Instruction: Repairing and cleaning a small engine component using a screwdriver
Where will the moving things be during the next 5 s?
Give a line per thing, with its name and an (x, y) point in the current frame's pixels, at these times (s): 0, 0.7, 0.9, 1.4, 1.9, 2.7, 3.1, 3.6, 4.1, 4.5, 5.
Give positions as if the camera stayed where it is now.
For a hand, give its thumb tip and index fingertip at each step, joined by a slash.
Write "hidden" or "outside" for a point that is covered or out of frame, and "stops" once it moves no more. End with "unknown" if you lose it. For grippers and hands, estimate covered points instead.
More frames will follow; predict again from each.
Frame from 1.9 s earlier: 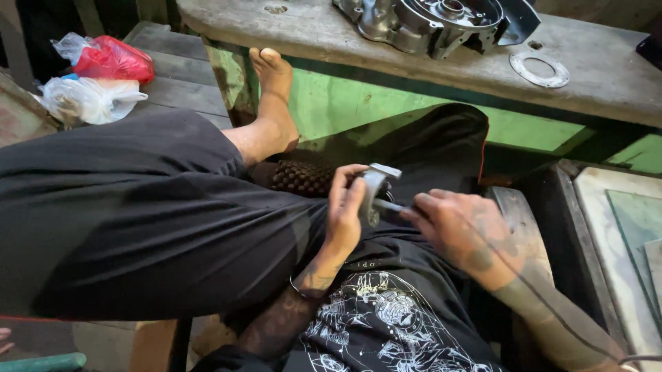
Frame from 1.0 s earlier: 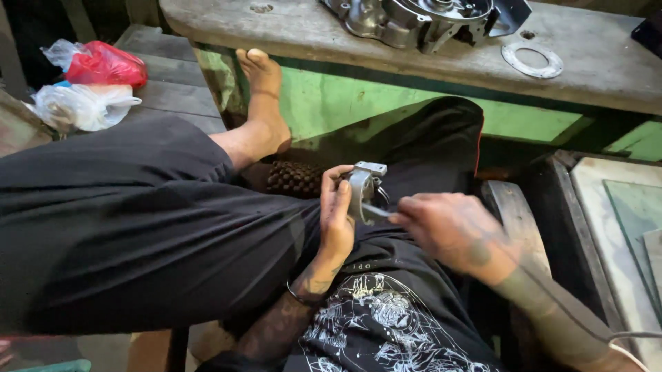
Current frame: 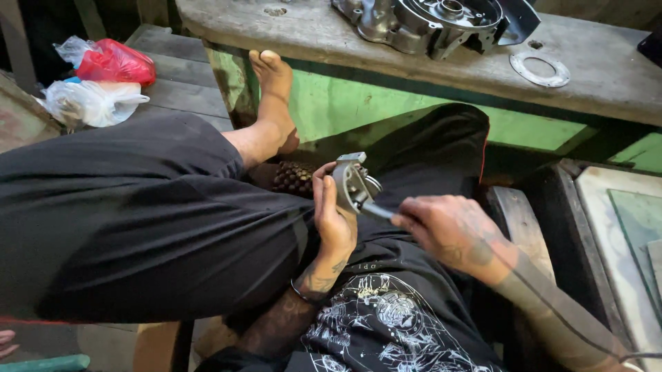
small grey metal engine component: (354, 184) (378, 193) (382, 200) (384, 202) (379, 194) (389, 219) (387, 220) (391, 232) (400, 238) (408, 248) (398, 242)
slim grey hand tool: (402, 220) (453, 188) (455, 161) (453, 170) (473, 159) (448, 184) (454, 171) (449, 190) (453, 169) (453, 179) (447, 183)
left hand: (327, 177)/(334, 165) (355, 177)/(360, 170) (360, 177)/(370, 173) (364, 177)/(374, 175) (366, 191)/(366, 174) (378, 213)/(388, 203) (373, 211)/(385, 202) (389, 227)/(397, 212) (397, 239)/(399, 217) (404, 247)/(408, 228) (388, 234)/(398, 221)
right hand: (397, 223)/(407, 220) (414, 194)/(421, 190) (422, 176)/(431, 171) (417, 181)/(423, 176) (438, 161)/(445, 155) (417, 205)/(434, 204) (425, 188)/(442, 187) (424, 209)/(439, 204) (419, 186)/(438, 184) (425, 192)/(444, 198) (423, 194)/(437, 198)

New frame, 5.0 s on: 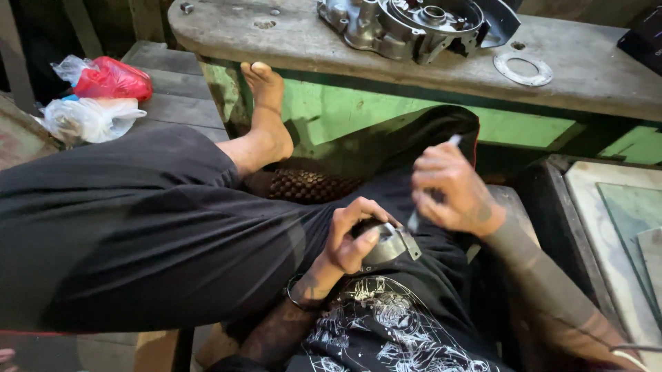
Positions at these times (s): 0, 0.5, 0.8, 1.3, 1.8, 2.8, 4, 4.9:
small grey metal engine component: (388, 243) (373, 227) (378, 226) (376, 226) (375, 226) (377, 227) (377, 226) (372, 221)
slim grey hand tool: (433, 184) (433, 188) (442, 182) (440, 170) (443, 181) (443, 168) (436, 180) (440, 174)
left hand: (378, 235)/(388, 223) (362, 211)/(372, 203) (366, 211)/(373, 203) (362, 209)/(372, 201) (361, 208)/(374, 200) (366, 212)/(376, 204) (366, 209)/(375, 201) (360, 200)/(371, 194)
right hand: (411, 195)/(425, 199) (402, 204)/(419, 205) (412, 196)/(432, 200) (409, 181)/(431, 186) (410, 186)/(437, 196) (414, 168)/(434, 182) (402, 181)/(430, 197) (412, 172)/(437, 191)

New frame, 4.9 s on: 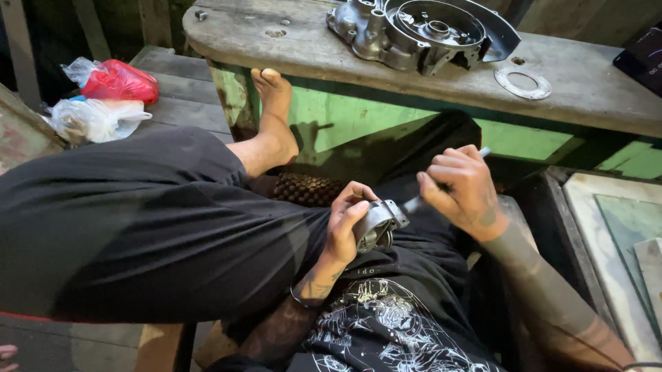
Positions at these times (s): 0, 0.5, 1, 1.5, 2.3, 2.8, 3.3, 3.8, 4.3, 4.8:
small grey metal engine component: (378, 224) (367, 217) (358, 212) (347, 212) (344, 220) (365, 220) (378, 224) (383, 225) (381, 225) (387, 234)
slim grey hand tool: (445, 180) (436, 182) (420, 183) (388, 217) (392, 229) (412, 201) (442, 191) (460, 170) (445, 193) (448, 180)
left hand: (367, 203)/(377, 198) (354, 193)/(368, 191) (337, 181)/(365, 184) (320, 192)/(347, 192) (316, 199)/(343, 200) (347, 197)/(361, 197) (381, 222)/(382, 212) (382, 219)/(383, 215) (383, 220)/(383, 215) (383, 220)/(388, 220)
right hand: (418, 177)/(442, 196) (406, 180)/(427, 196) (400, 196)/(403, 180) (367, 242)/(382, 218) (366, 256)/(381, 239) (414, 195)/(412, 200) (410, 203)/(434, 207) (425, 178)/(450, 188) (412, 201)/(435, 210) (415, 184)/(438, 193)

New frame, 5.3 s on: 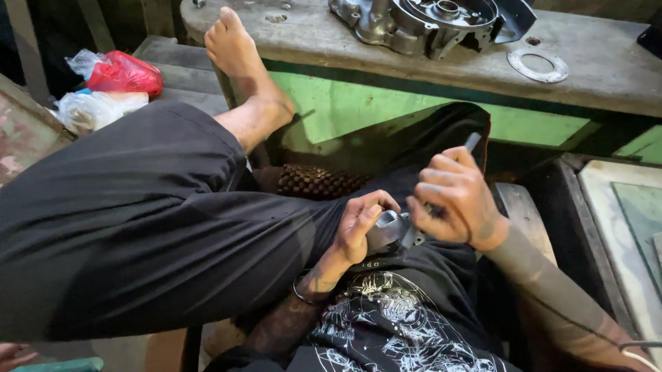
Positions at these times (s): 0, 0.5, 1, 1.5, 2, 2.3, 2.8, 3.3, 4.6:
slim grey hand tool: (441, 191) (453, 168) (437, 187) (442, 186) (440, 191) (441, 192) (447, 185) (432, 200) (441, 189)
left hand: (380, 206)/(399, 215) (375, 205)/(397, 218) (373, 202)/(396, 217) (368, 204)/(393, 217) (367, 202)/(392, 216) (368, 205)/(394, 218) (374, 211)/(399, 227) (374, 212)/(398, 227) (380, 206)/(400, 217)
right hand: (405, 201)/(431, 207) (421, 169)/(443, 180) (405, 189)/(428, 200) (409, 190)/(434, 201) (407, 198)/(436, 206) (408, 200)/(435, 209) (415, 191)/(441, 201) (402, 201)/(430, 212) (408, 188)/(432, 202)

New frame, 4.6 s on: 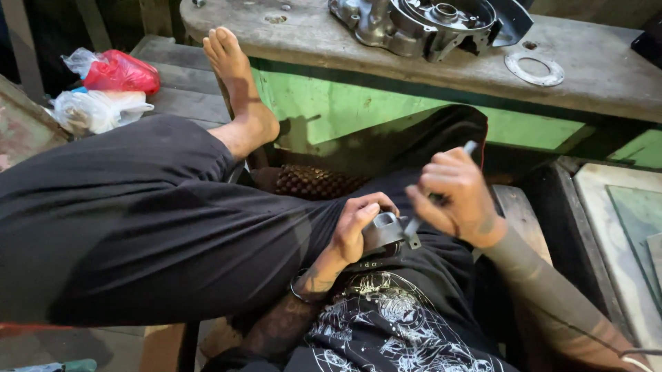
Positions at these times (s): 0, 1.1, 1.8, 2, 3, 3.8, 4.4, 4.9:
small grey metal engine component: (388, 231) (367, 218) (351, 232) (355, 232) (376, 258) (376, 227) (377, 226) (374, 221)
slim grey hand tool: (440, 190) (422, 163) (422, 180) (412, 179) (420, 221) (469, 194) (454, 183) (440, 183)
left hand: (379, 206)/(399, 218) (345, 173)/(383, 196) (336, 179)/(384, 202) (346, 186)/(391, 201) (376, 207)/(384, 236) (359, 216)/(392, 197) (379, 250)/(385, 203) (392, 241)/(380, 196)
right hand: (407, 189)/(431, 203) (427, 160)/(422, 158) (397, 197)/(405, 180) (411, 184)/(410, 172) (390, 227)/(389, 207) (459, 239)/(434, 185) (438, 232)/(442, 196) (406, 237)/(428, 197)

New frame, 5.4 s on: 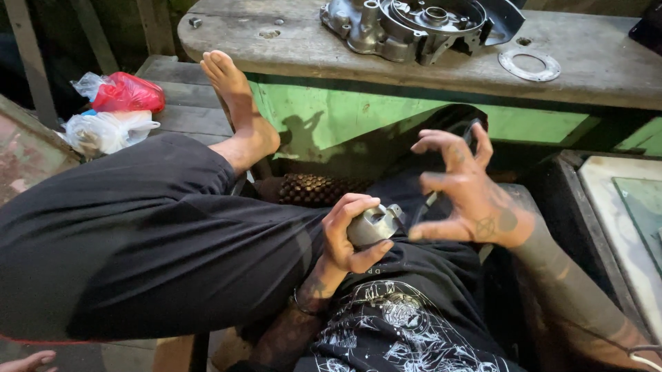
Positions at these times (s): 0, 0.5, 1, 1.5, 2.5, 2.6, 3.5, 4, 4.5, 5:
small grey metal engine component: (373, 225) (372, 224) (373, 223) (371, 226) (379, 227) (376, 228) (384, 233) (387, 234) (388, 237) (393, 244)
left hand: (393, 245)/(378, 201) (390, 244)/(376, 200) (387, 243)/(375, 199) (386, 246)/(376, 201) (392, 250)/(381, 203) (394, 249)/(384, 204) (399, 252)/(390, 209) (402, 256)/(394, 212) (405, 258)/(396, 215) (407, 268)/(402, 224)
right hand: (405, 241)/(430, 200) (401, 245)/(425, 203) (407, 234)/(433, 194) (403, 249)/(427, 205) (413, 228)/(437, 189) (411, 245)/(430, 203) (408, 227)/(429, 190) (416, 218)/(436, 187) (412, 236)/(438, 211) (413, 225)/(436, 205)

